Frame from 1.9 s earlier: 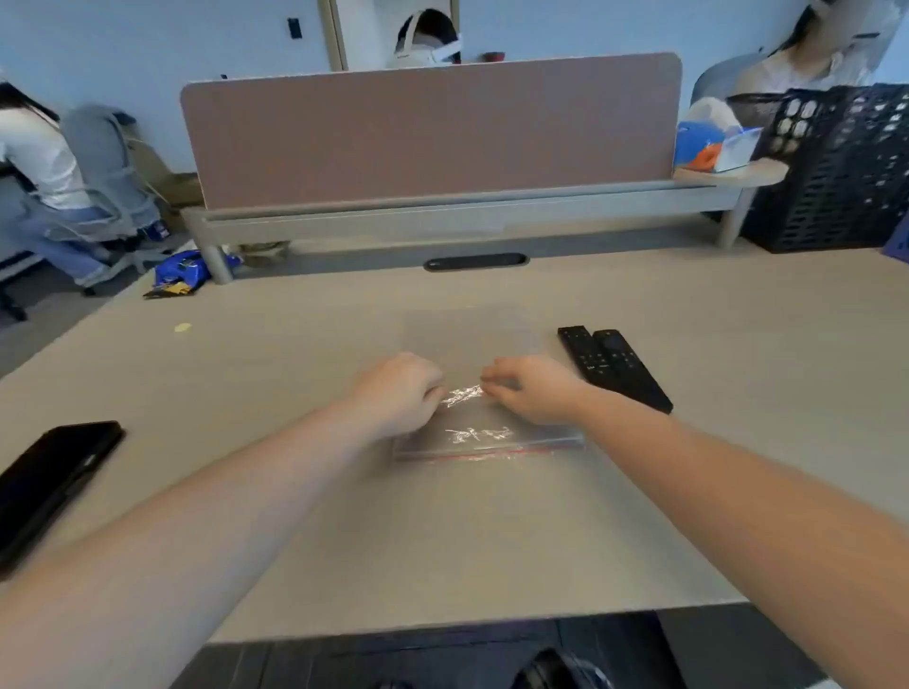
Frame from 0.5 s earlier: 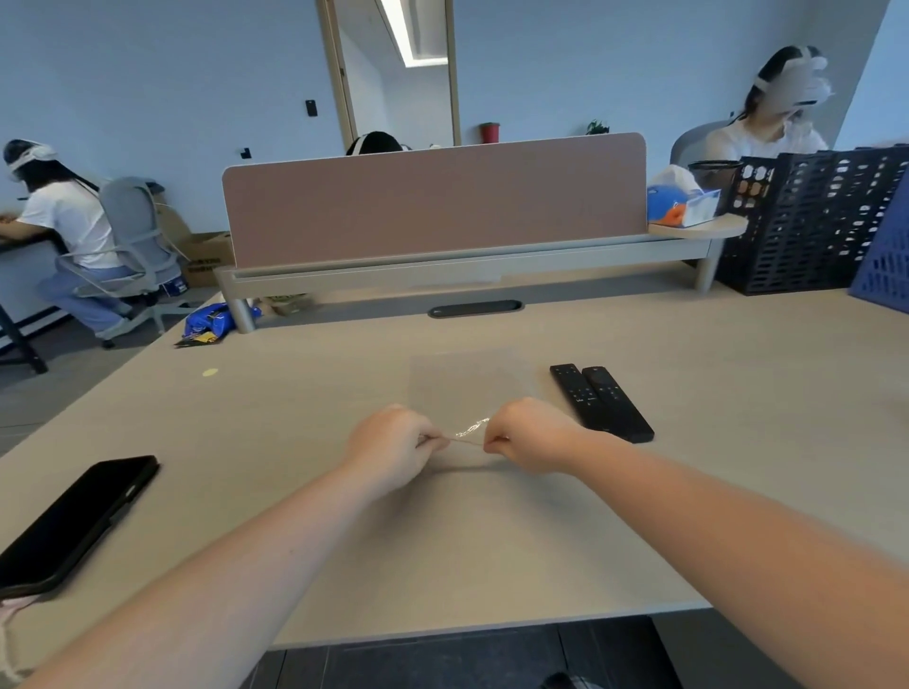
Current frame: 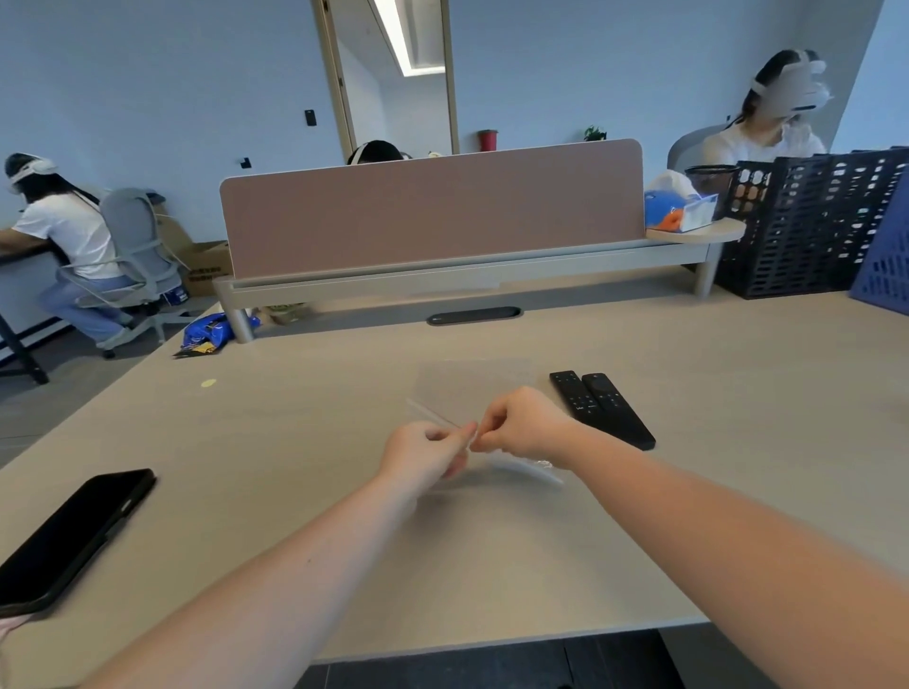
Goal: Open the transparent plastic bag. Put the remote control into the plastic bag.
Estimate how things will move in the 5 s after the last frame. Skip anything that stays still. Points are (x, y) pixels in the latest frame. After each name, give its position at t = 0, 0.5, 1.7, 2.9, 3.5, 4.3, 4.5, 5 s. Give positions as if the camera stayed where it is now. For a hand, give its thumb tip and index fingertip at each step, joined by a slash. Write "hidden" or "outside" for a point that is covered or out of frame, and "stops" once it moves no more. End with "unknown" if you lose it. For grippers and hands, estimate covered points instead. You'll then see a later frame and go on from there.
transparent zip plastic bag: (476, 415) (478, 419) (470, 413) (456, 437) (442, 423) (438, 431) (437, 430) (414, 430)
slim black remote control: (582, 403) (582, 403) (582, 403) (582, 403) (575, 407) (566, 412) (548, 395) (466, 426)
left hand: (479, 424)/(473, 459) (457, 432)/(463, 446) (428, 458)/(424, 481) (443, 408)/(437, 419) (428, 401)/(421, 416) (428, 413)/(427, 422) (427, 407)/(425, 415) (393, 400)/(398, 413)
right hand: (472, 446)/(482, 443) (464, 433)/(476, 444) (536, 387)/(531, 396) (489, 407)/(477, 390) (553, 392)/(548, 385) (577, 422)/(575, 404) (549, 407)/(548, 379) (479, 433)/(470, 421)

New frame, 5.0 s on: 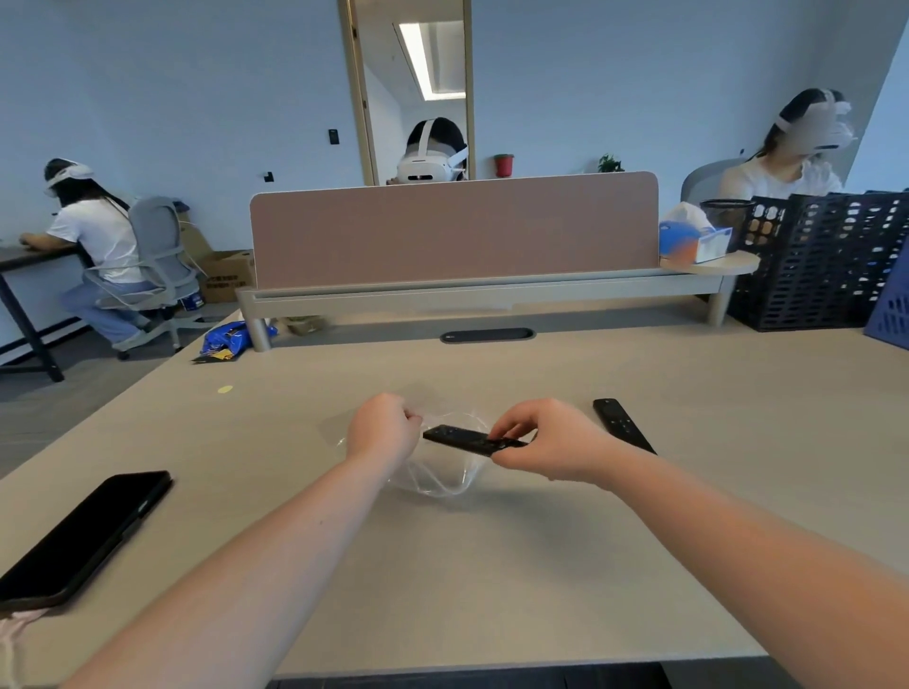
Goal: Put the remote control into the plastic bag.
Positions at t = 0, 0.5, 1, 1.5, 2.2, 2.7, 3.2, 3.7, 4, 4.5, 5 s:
transparent zip plastic bag: (426, 446) (459, 437) (444, 438) (442, 439) (432, 440) (433, 439) (457, 443) (460, 448) (460, 449) (462, 448) (448, 436)
slim black remote control: (481, 445) (474, 459) (457, 453) (447, 452) (416, 444) (404, 432) stops
black remote control with rounded ends: (625, 430) (625, 430) (625, 430) (625, 430) (625, 430) (625, 430) (625, 430) (619, 432) (572, 422) (520, 470) (475, 440)
left hand: (408, 416)/(412, 428) (460, 428)/(462, 436) (459, 452)/(461, 464) (457, 452)/(445, 478) (450, 454)/(442, 477) (446, 452)/(434, 475) (465, 453)/(460, 470) (468, 459)/(445, 486) (464, 458)/(446, 485) (442, 447)/(439, 467) (454, 443)/(449, 458)
right hand: (493, 452)/(484, 440) (484, 487)/(469, 461) (464, 486)/(453, 462) (465, 500)/(463, 475) (450, 475)/(460, 479) (469, 465)/(453, 472) (528, 421)/(528, 431) (619, 450)/(617, 432) (576, 437)/(578, 412) (548, 472)/(530, 459) (490, 454)/(494, 454)

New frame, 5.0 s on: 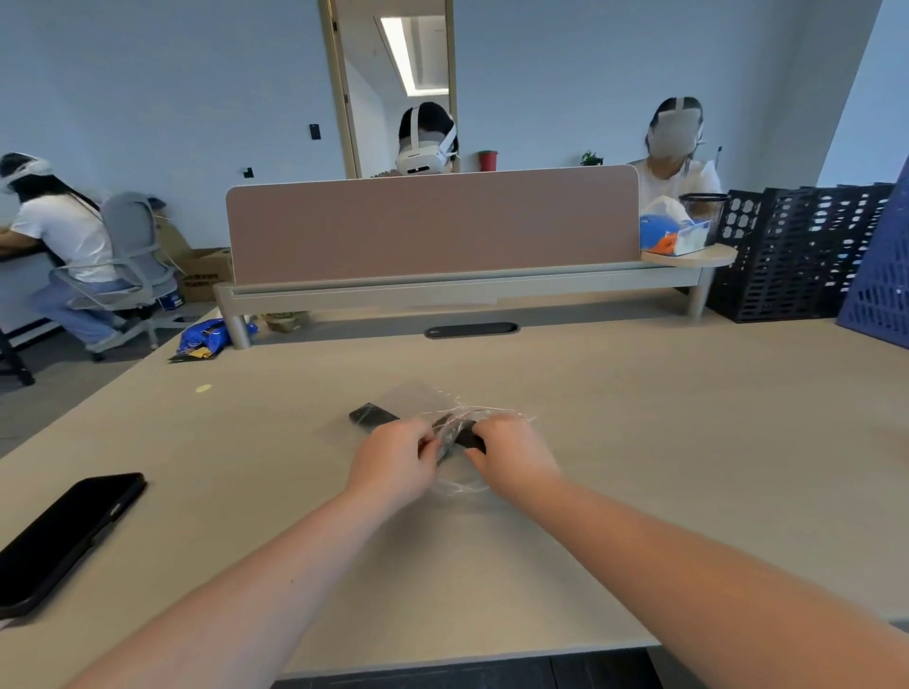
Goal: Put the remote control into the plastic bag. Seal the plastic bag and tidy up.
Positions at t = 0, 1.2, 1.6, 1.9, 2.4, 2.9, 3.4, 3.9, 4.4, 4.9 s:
transparent zip plastic bag: (432, 430) (410, 429) (412, 427) (411, 430) (421, 432) (434, 419) (446, 431) (438, 440) (431, 444) (430, 446)
slim black remote control: (395, 430) (395, 430) (395, 430) (395, 430) (386, 417) (412, 418) (429, 442) (423, 449) (413, 450) (410, 451)
black remote control with rounded ends: (459, 433) (405, 416) (398, 413) (400, 413) (403, 416) (421, 421) (441, 428) (438, 432) (433, 433) (430, 435)
left hand: (437, 437)/(432, 452) (421, 444)/(417, 461) (426, 443)/(418, 462) (423, 443)/(422, 450) (399, 434)/(404, 441) (372, 409)/(387, 398) (398, 446)/(406, 419) (402, 423)/(407, 424) (400, 429)/(404, 438) (393, 434)/(396, 441)
right hand: (474, 448)/(479, 448) (459, 464)/(436, 451) (459, 468)/(430, 447) (488, 430)/(477, 437) (514, 427)/(492, 426) (528, 392)/(522, 398) (544, 393)/(527, 402) (427, 430)/(417, 403) (404, 421)/(396, 421) (403, 423)/(396, 424)

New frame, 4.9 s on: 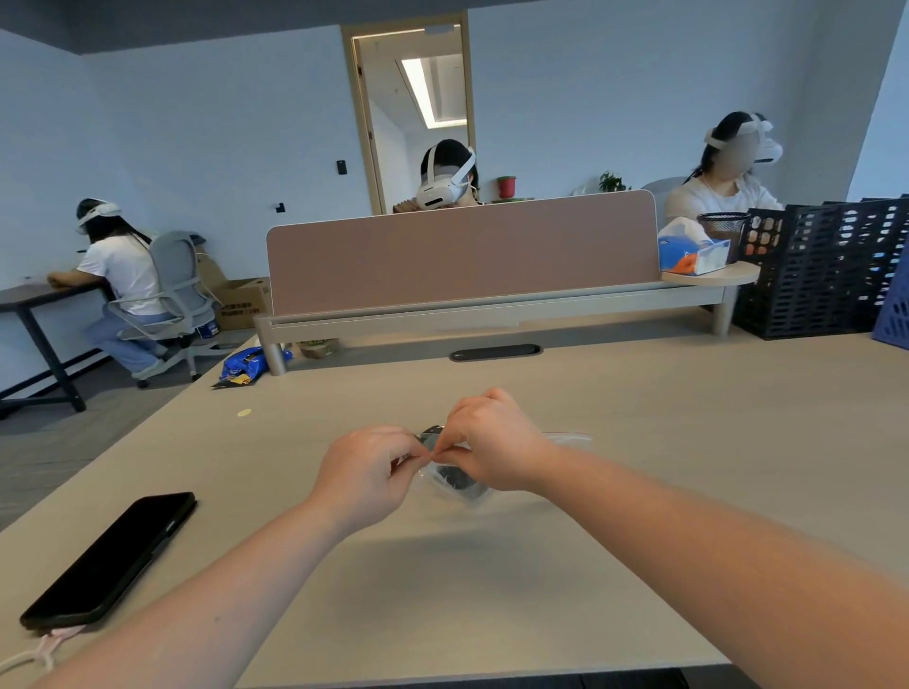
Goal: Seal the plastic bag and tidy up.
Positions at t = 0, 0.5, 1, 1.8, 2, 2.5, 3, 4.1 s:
transparent zip plastic bag: (459, 466) (463, 470) (483, 471) (480, 470) (462, 470) (467, 474) (461, 484) (476, 480)
slim black remote control: (445, 467) (450, 472) (454, 470) (444, 471) (435, 469) (433, 470) (432, 461) (449, 445)
black remote control with rounded ends: (459, 455) (462, 456) (470, 455) (467, 455) (465, 456) (460, 456) (456, 450) (474, 435)
left hand: (424, 454)/(427, 461) (433, 468)/(431, 480) (430, 458)/(429, 471) (417, 465)/(418, 472) (374, 466)/(374, 476) (377, 427)/(391, 484) (427, 461)/(414, 451) (450, 523)/(415, 435)
right hand: (433, 444)/(427, 445) (457, 462)/(461, 468) (517, 440)/(516, 443) (560, 444)/(573, 448) (617, 442)/(639, 453) (539, 438)/(548, 445) (513, 455)/(506, 429) (495, 504)/(504, 434)

